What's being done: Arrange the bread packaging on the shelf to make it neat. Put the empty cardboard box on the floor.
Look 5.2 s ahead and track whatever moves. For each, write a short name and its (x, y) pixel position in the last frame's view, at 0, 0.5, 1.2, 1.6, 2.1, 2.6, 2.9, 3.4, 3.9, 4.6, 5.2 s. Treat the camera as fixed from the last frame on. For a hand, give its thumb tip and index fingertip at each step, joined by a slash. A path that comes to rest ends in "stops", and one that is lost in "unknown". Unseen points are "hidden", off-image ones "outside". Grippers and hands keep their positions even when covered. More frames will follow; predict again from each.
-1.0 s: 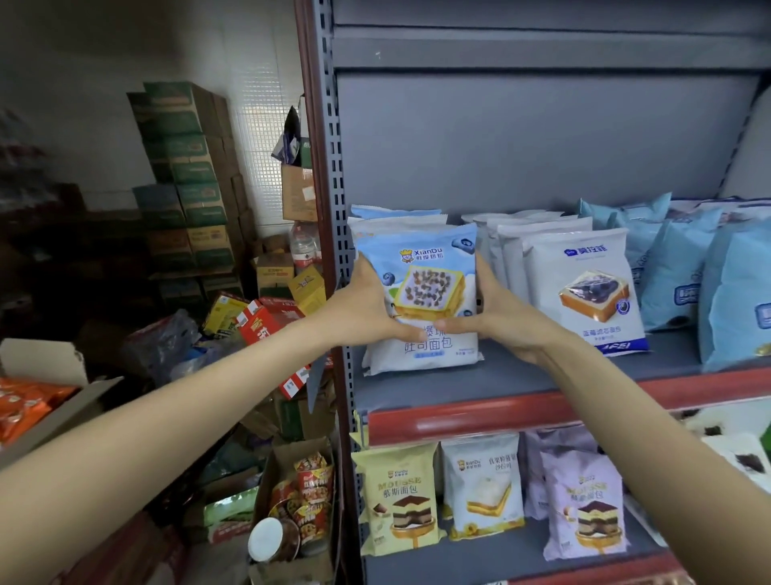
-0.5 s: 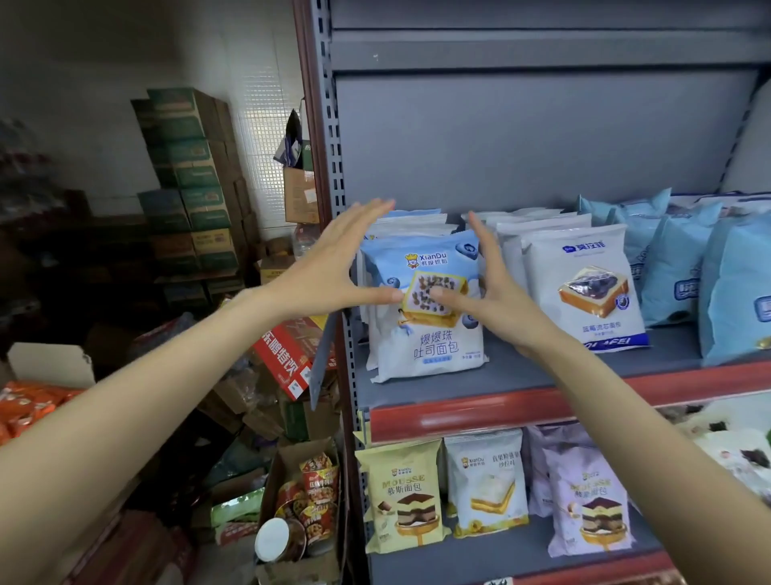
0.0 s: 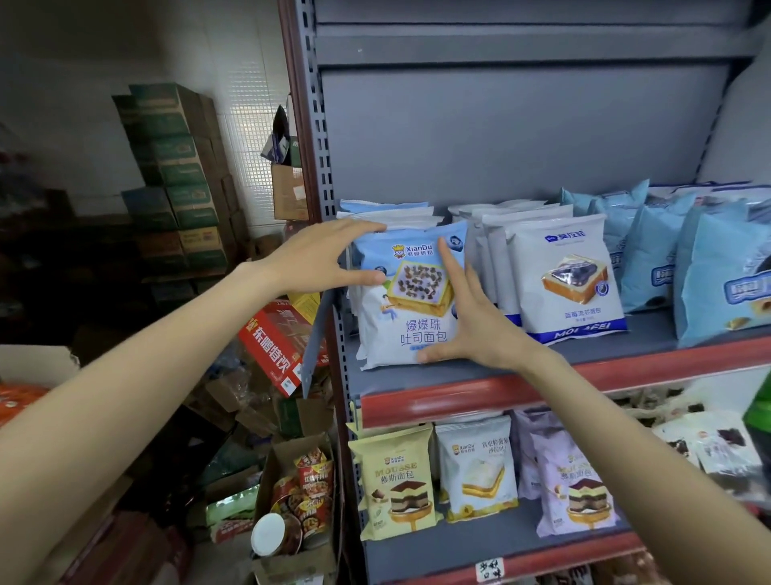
light blue toast bread packet: (413, 296) (413, 298) (404, 304) (426, 308) (555, 370) hidden hidden hidden hidden hidden hidden
left hand: (387, 274)/(388, 220) (401, 281)/(347, 201) (352, 298)/(342, 275) (396, 320)/(374, 291) (549, 462)/(538, 442) outside outside outside unknown
right hand: (413, 354)/(441, 236) (414, 352)/(436, 237) (417, 349)/(425, 298) (450, 358)/(453, 296) (691, 430)/(667, 399) outside outside outside outside unknown

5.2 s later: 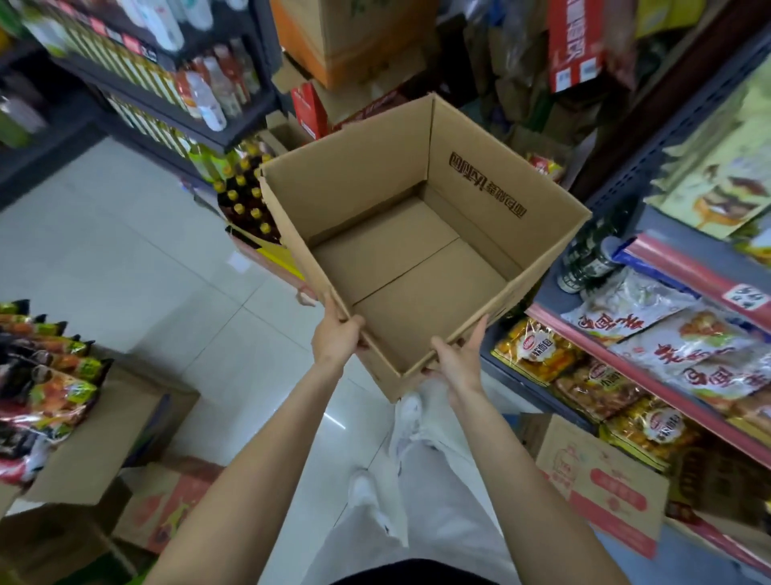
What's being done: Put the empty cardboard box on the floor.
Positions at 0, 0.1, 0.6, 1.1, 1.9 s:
empty brown cardboard box: (418, 241) (431, 215) (511, 79) (553, 56) (549, 66)
left hand: (359, 321)/(338, 286) (376, 285)/(357, 252) (451, 128)/(428, 97) (490, 37)/(476, 18) (530, 53)/(525, 54)
right hand: (430, 341)/(485, 310) (442, 307)/(498, 280) (507, 157)/(558, 140) (531, 70)/(577, 67) (581, 64)/(605, 60)

